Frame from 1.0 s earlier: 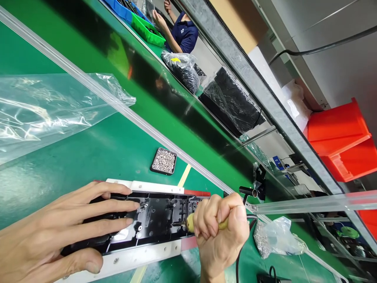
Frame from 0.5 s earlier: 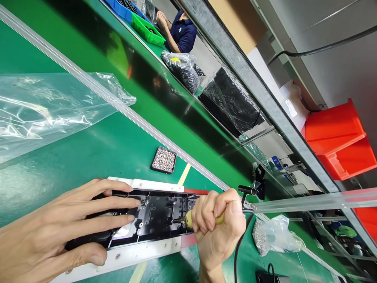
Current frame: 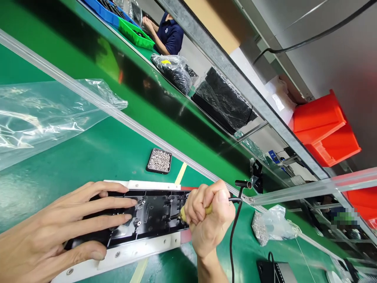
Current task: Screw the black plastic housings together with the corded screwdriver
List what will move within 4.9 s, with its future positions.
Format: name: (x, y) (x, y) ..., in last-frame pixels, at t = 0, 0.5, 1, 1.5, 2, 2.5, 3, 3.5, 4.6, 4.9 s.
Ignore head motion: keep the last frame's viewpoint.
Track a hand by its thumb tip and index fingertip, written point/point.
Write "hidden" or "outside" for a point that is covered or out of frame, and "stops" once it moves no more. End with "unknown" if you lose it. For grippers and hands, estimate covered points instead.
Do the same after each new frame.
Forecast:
left hand: (104, 233)/(128, 215) (91, 236)/(122, 217) (95, 234)/(124, 216) (99, 229)/(124, 216) (103, 238)/(125, 219) (95, 252)/(114, 224) (97, 236)/(125, 219) (95, 256)/(114, 222) (102, 236)/(127, 218) (110, 252)/(127, 217)

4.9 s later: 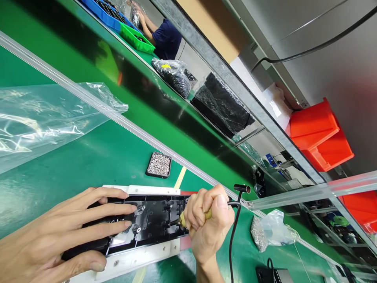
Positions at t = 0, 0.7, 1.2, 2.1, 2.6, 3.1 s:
left hand: (109, 260)/(128, 224) (99, 273)/(115, 239) (100, 249)/(124, 226) unknown

